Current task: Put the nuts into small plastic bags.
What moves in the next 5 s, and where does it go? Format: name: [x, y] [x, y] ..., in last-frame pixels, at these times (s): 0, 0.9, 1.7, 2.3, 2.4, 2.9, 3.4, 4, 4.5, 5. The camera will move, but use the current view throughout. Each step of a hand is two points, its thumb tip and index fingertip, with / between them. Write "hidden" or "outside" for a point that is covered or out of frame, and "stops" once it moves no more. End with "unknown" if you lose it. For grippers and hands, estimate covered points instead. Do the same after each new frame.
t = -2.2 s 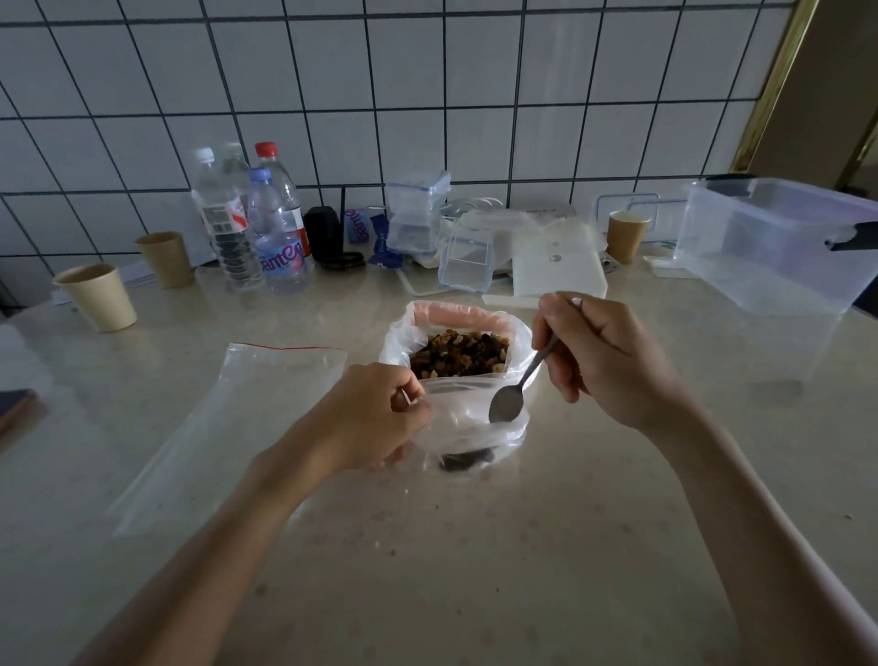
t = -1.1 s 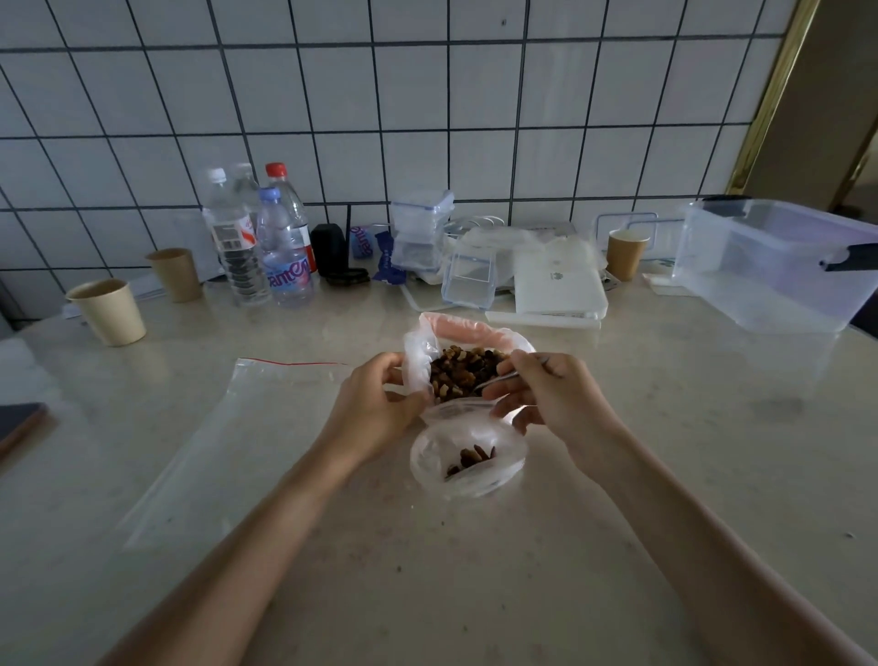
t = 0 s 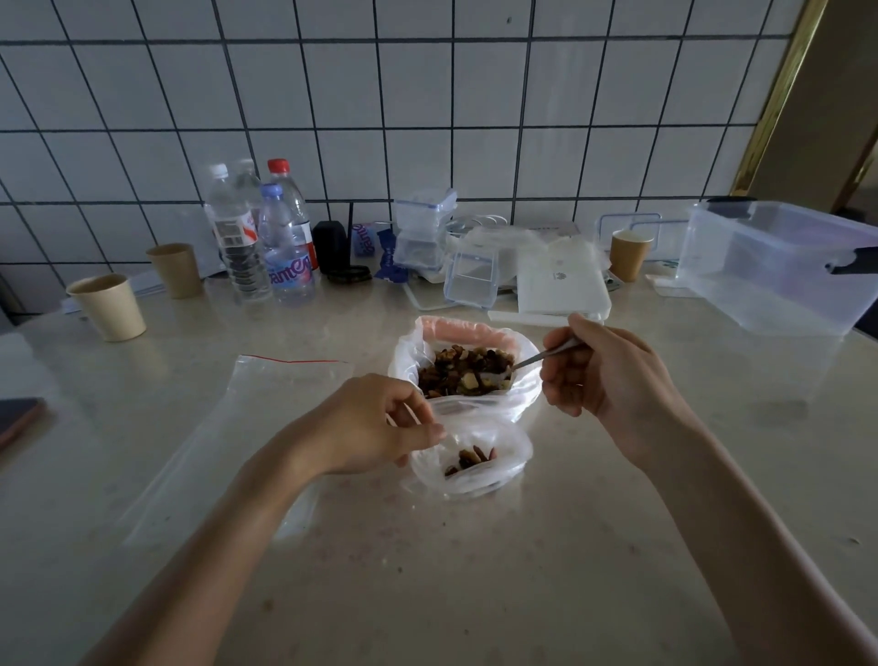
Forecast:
metal spoon: [527, 363] [525, 359] [510, 382] [513, 368] [518, 359] [531, 387] [538, 393] [532, 369] [505, 382] [509, 375]
left hand: [447, 428]/[432, 430] [412, 363]/[387, 394] [439, 391]/[425, 370] [426, 377]/[419, 392] [425, 379]/[403, 412] [446, 415]/[440, 421] [434, 419]/[426, 426] [417, 367]/[393, 381] [436, 385]/[416, 356] [428, 374]/[409, 354]
right hand: [567, 320]/[543, 348] [584, 315]/[557, 344] [530, 359]/[509, 380] [559, 346]/[533, 363] [564, 336]/[537, 355] [566, 317]/[550, 361] [557, 312]/[549, 370] [576, 324]/[551, 358] [528, 355]/[507, 379] [547, 352]/[526, 369]

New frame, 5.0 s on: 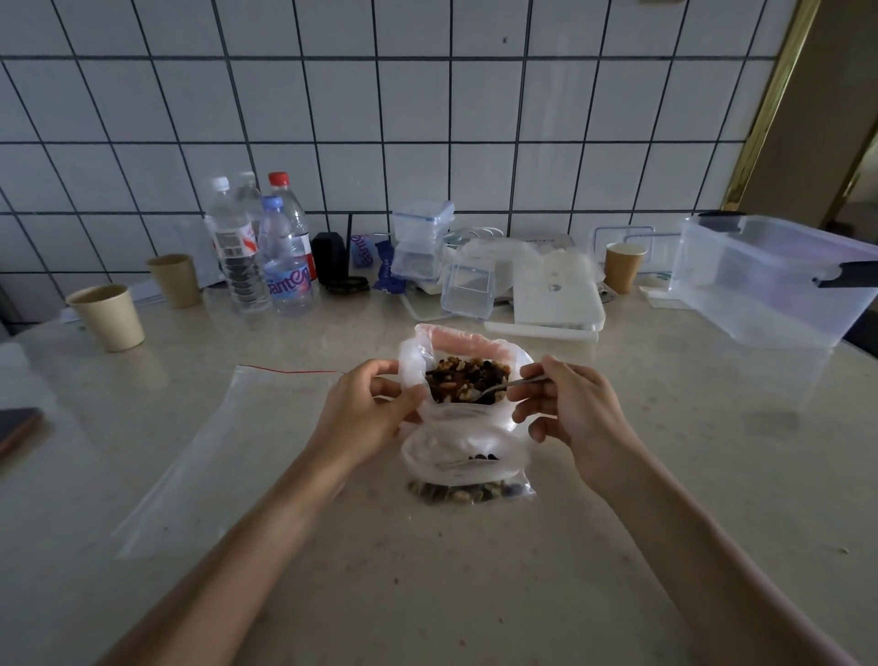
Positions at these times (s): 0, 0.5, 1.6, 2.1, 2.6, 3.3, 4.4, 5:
metal spoon: [505, 386] [532, 369] [525, 375] [515, 383] [502, 388] [499, 381] [500, 389] [519, 387]
left hand: [425, 384]/[407, 364] [450, 425]/[431, 432] [410, 371]/[387, 395] [413, 386]/[400, 409] [411, 377]/[414, 379] [411, 372]/[419, 371] [440, 401]/[440, 415] [421, 374]/[381, 425]
right hand: [542, 363]/[521, 380] [574, 332]/[551, 358] [577, 330]/[549, 361] [536, 351]/[518, 378] [534, 366]/[511, 384] [543, 371]/[517, 378] [543, 327]/[516, 370] [552, 351]/[533, 376]

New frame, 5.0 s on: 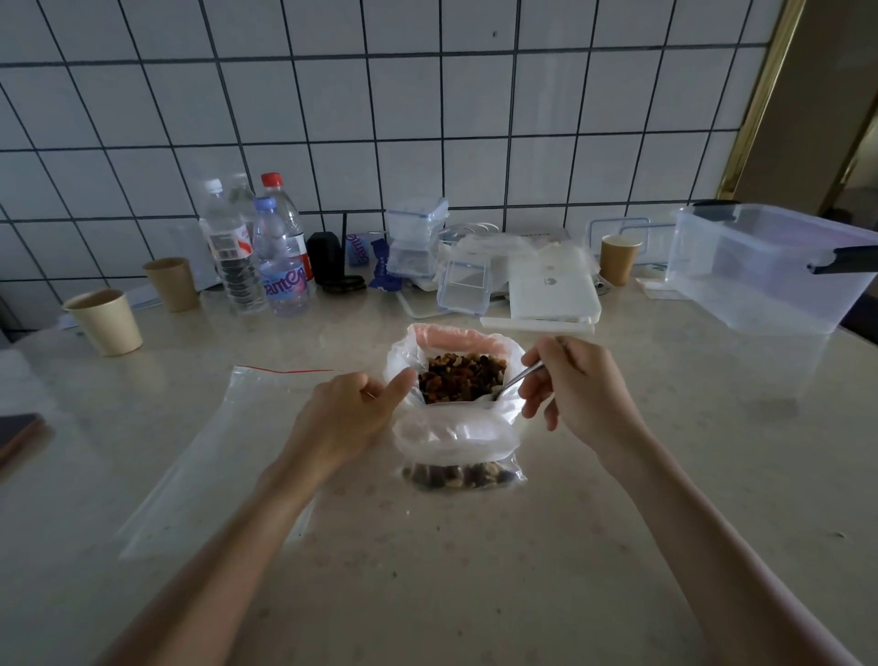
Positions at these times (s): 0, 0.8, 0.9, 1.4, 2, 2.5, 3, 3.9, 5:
metal spoon: [514, 380] [494, 383] [497, 379] [519, 353] [533, 397] [520, 365] [514, 380] [499, 370] [490, 387]
left hand: [416, 370]/[378, 422] [426, 389]/[420, 385] [425, 385]/[421, 384] [425, 387]/[399, 436] [446, 401]/[445, 416] [433, 390]/[410, 424] [437, 409]/[406, 414] [421, 380]/[417, 377] [430, 403]/[433, 410]
right hand: [546, 344]/[528, 370] [536, 367]/[510, 377] [540, 364]/[514, 374] [568, 326]/[538, 344] [543, 317]/[538, 371] [573, 302]/[543, 347] [545, 341]/[525, 370] [548, 353]/[518, 365] [531, 323]/[505, 366]

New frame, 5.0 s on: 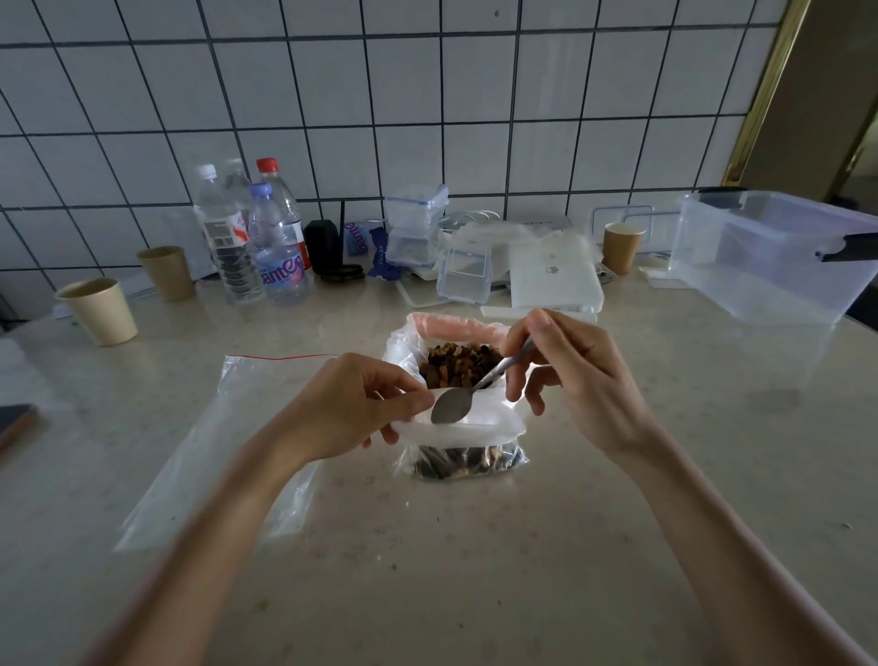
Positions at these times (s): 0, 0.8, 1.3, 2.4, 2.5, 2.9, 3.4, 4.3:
metal spoon: [491, 376] [492, 372] [482, 373] [520, 365] [521, 376] [534, 391] [527, 359] [489, 375]
left hand: [430, 393]/[433, 400] [405, 377]/[399, 377] [398, 378]/[405, 357] [438, 394]/[423, 408] [441, 398]/[433, 409] [450, 394]/[448, 403] [433, 378]/[407, 412] [436, 397]/[420, 384]
right hand: [534, 311]/[507, 355] [519, 339]/[501, 363] [513, 354]/[488, 366] [569, 319]/[543, 343] [561, 319]/[538, 352] [548, 308]/[542, 364] [592, 294]/[559, 335] [518, 352]/[499, 374]

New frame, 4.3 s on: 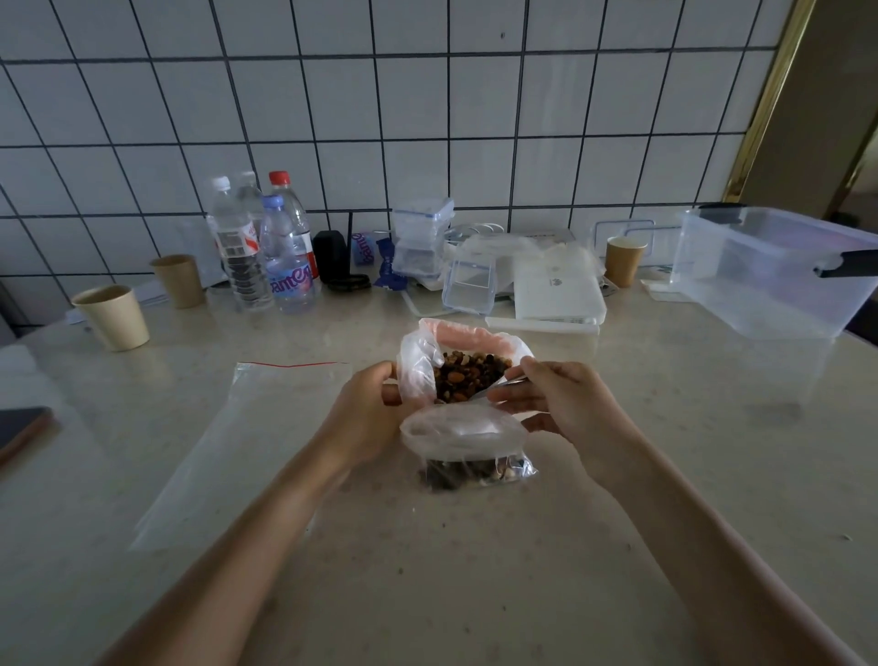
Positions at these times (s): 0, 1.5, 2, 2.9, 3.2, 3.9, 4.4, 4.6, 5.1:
metal spoon: [494, 384] [510, 386] [516, 366] [489, 377] [497, 370] [517, 383] [497, 394] [504, 380] [511, 380]
left hand: [442, 406]/[426, 393] [439, 400]/[436, 415] [410, 355]/[377, 377] [415, 382]/[413, 367] [409, 362]/[407, 358] [438, 397]/[431, 419] [435, 395]/[431, 405] [436, 392]/[421, 414] [443, 402]/[409, 411]
right hand: [523, 362]/[503, 383] [542, 325]/[524, 365] [567, 324]/[542, 354] [524, 363]/[498, 373] [546, 359]/[518, 367] [558, 330]/[534, 362] [530, 327]/[507, 372] [558, 317]/[527, 357] [538, 345]/[525, 371]

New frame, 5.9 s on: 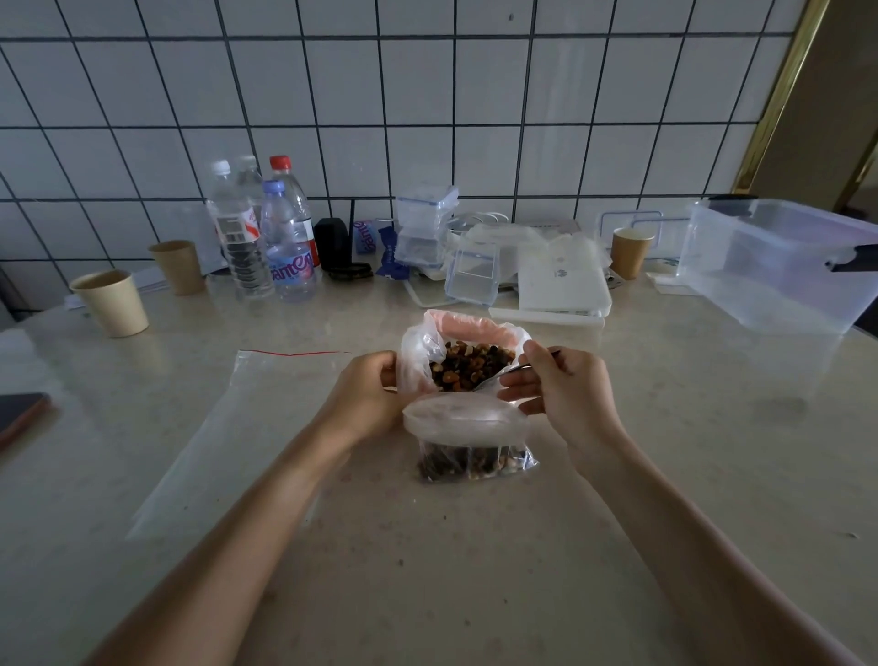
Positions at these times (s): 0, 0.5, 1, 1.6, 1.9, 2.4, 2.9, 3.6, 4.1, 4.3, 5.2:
metal spoon: [505, 373] [492, 372] [496, 363] [531, 354] [527, 381] [541, 369] [527, 363] [494, 373] [502, 364] [513, 356] [501, 378]
left hand: [441, 395]/[427, 381] [443, 398]/[435, 378] [426, 370]/[419, 375] [445, 399]/[437, 408] [441, 396]/[440, 404] [440, 397]/[440, 404] [426, 346]/[387, 343] [418, 355]/[417, 368] [420, 347]/[404, 346] [418, 357]/[385, 357] [445, 383]/[444, 399]
right hand: [530, 345]/[514, 372] [517, 347]/[500, 369] [530, 348]/[510, 362] [577, 313]/[553, 339] [556, 320]/[546, 355] [581, 296]/[564, 339] [575, 322]/[549, 349] [518, 368]/[501, 368] [546, 358]/[525, 358] [562, 350]/[538, 350] [535, 330]/[517, 359]

